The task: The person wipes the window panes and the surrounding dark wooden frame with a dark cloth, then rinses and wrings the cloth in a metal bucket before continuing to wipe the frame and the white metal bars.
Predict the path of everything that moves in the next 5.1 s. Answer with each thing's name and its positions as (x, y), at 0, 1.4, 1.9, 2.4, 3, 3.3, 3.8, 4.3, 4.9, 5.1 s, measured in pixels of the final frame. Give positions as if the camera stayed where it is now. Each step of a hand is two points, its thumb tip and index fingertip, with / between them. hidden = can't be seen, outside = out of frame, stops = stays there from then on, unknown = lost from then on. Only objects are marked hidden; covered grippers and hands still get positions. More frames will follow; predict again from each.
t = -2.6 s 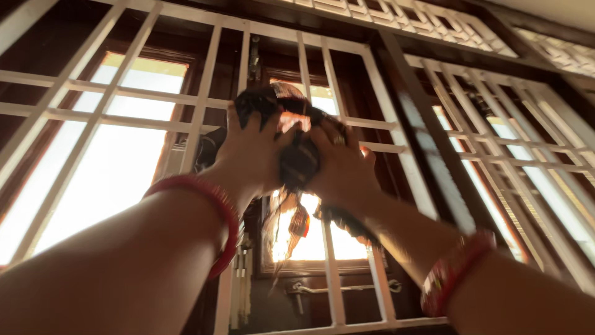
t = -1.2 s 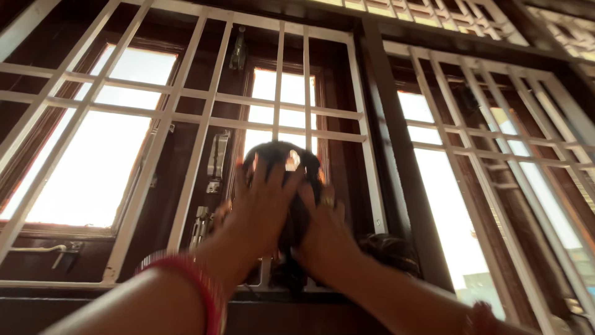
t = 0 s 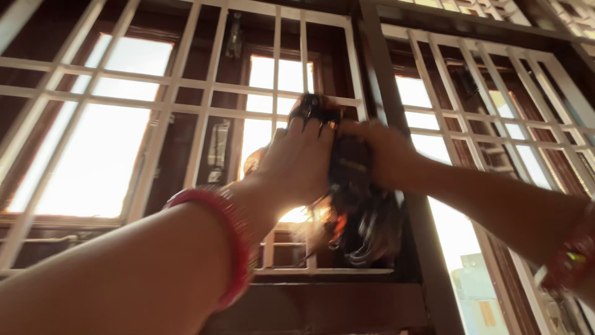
dark patterned cloth: (346, 177) (352, 182) (355, 192) (364, 189) (360, 141) (360, 148) (388, 231) (385, 161) (391, 208) (407, 227)
left hand: (322, 180)/(322, 131) (334, 184)/(323, 168) (323, 199)/(317, 182) (337, 202)/(335, 182) (342, 140)/(346, 113) (347, 150)/(342, 119) (377, 239)/(392, 197) (385, 133)/(394, 102) (390, 177)/(403, 145) (399, 222)/(414, 189)
right hand: (336, 171)/(327, 144) (357, 188)/(341, 156) (358, 191)/(347, 161) (368, 203)/(358, 161) (360, 140)/(352, 97) (360, 152)/(355, 106) (387, 255)/(397, 204) (380, 152)/(402, 105) (387, 191)/(409, 147) (398, 233)/(426, 190)

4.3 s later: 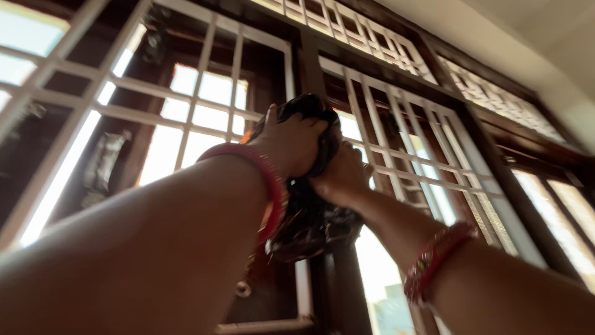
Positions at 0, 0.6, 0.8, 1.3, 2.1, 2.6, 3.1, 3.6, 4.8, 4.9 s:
dark patterned cloth: (309, 186) (305, 237) (315, 259) (286, 253) (239, 136) (247, 101) (233, 127) (254, 250) outside outside
left hand: (310, 157)/(322, 128) (306, 204)/(322, 172) (302, 255)/(321, 219) (281, 222)/(305, 190) (234, 108)/(253, 74) (234, 79)/(253, 49) (231, 109)/(247, 72) (220, 255)/(260, 195) outside outside
right hand: (304, 177)/(330, 132) (304, 218)/(329, 174) (310, 264)/(343, 220) (275, 256)/(319, 190) (236, 100)/(263, 67) (250, 77)/(267, 37) (232, 102)/(257, 61) (240, 241)/(286, 176) outside outside

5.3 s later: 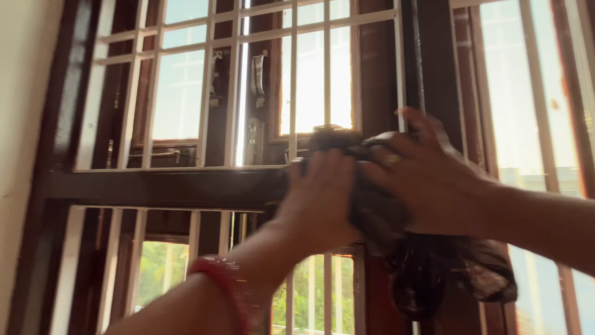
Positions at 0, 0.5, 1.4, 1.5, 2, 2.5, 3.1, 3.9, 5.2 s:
dark patterned cloth: (386, 219) (369, 215) (180, 195) (218, 200) (393, 211) (259, 202) (146, 196) (206, 201) (214, 192)
left hand: (347, 229)/(343, 169) (350, 217)/(336, 163) (183, 205)/(187, 158) (212, 204)/(215, 162) (359, 213)/(361, 162) (249, 198)/(243, 153) (145, 196)/(146, 155) (201, 196)/(197, 156) (205, 195)/(201, 154)
right hand: (386, 219)/(358, 159) (360, 209)/(350, 167) (181, 197)/(188, 159) (215, 203)/(220, 160) (391, 213)/(383, 157) (256, 193)/(258, 157) (152, 187)/(157, 158) (205, 189)/(207, 158) (213, 195)/(219, 151)

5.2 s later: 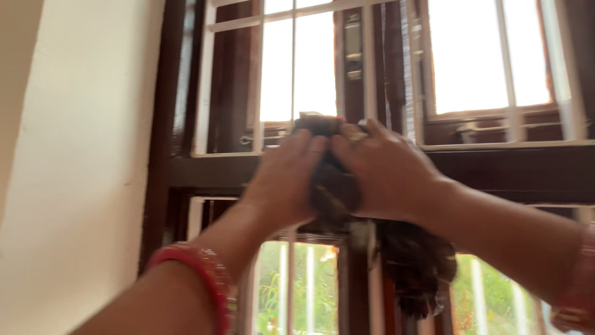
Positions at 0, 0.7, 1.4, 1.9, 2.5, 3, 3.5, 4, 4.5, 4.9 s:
dark patterned cloth: (339, 195) (311, 209) (465, 247) (433, 281) outside (440, 316) outside outside outside (327, 322)
left hand: (326, 199)/(324, 147) (303, 205)/(297, 162) (439, 234)/(432, 175) (412, 259)/(384, 218) outside (397, 259)/(369, 231) (378, 278)/(367, 265) outside outside/(336, 326) (317, 291)/(285, 255)
right hand: (336, 198)/(342, 144) (308, 201)/(307, 157) (452, 226)/(477, 181) (430, 248)/(463, 213) outside (472, 269)/(470, 253) (435, 313)/(468, 284) outside outside (366, 269)/(342, 263)

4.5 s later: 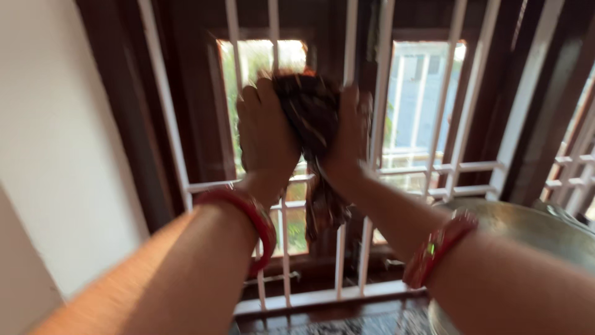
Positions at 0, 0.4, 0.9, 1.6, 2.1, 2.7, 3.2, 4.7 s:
dark patterned cloth: (311, 135) (261, 94) (260, 133) (251, 73) (247, 115) (260, 196) (211, 129) (267, 166)
left hand: (296, 115)/(270, 86) (249, 70)/(211, 35) (216, 97)/(223, 92) (227, 50)/(187, 7) (204, 70)/(211, 72) (228, 200)/(220, 172) (191, 148)/(167, 103) (246, 196)/(246, 134)
right hand: (338, 101)/(323, 92) (293, 40)/(270, 43) (259, 143)/(287, 101) (243, 54)/(269, 21) (276, 72)/(259, 69) (257, 206)/(279, 169) (214, 151)/(210, 77) (277, 198)/(270, 147)

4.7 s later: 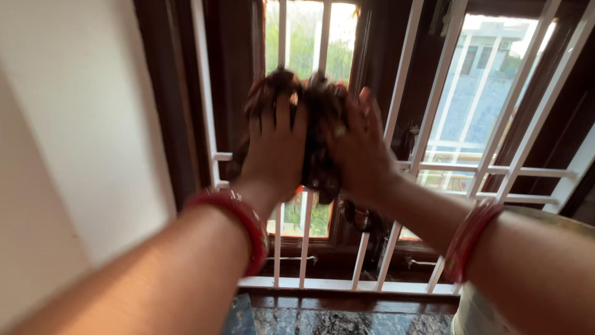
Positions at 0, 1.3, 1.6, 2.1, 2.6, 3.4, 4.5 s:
dark patterned cloth: (314, 135) (290, 285) (311, 325) (374, 221) (368, 183) (351, 299) (387, 313)
left hand: (290, 162)/(297, 100) (275, 315)/(279, 275) outside/(298, 312) (347, 255)/(362, 204) (354, 216)/(369, 166) (346, 328)/(355, 287) outside/(379, 302)
right hand: (319, 167)/(320, 115) (294, 323)/(294, 266) outside/(317, 308) (373, 275)/(389, 210) (375, 217)/(395, 157) (354, 329)/(370, 278) outside/(410, 308)

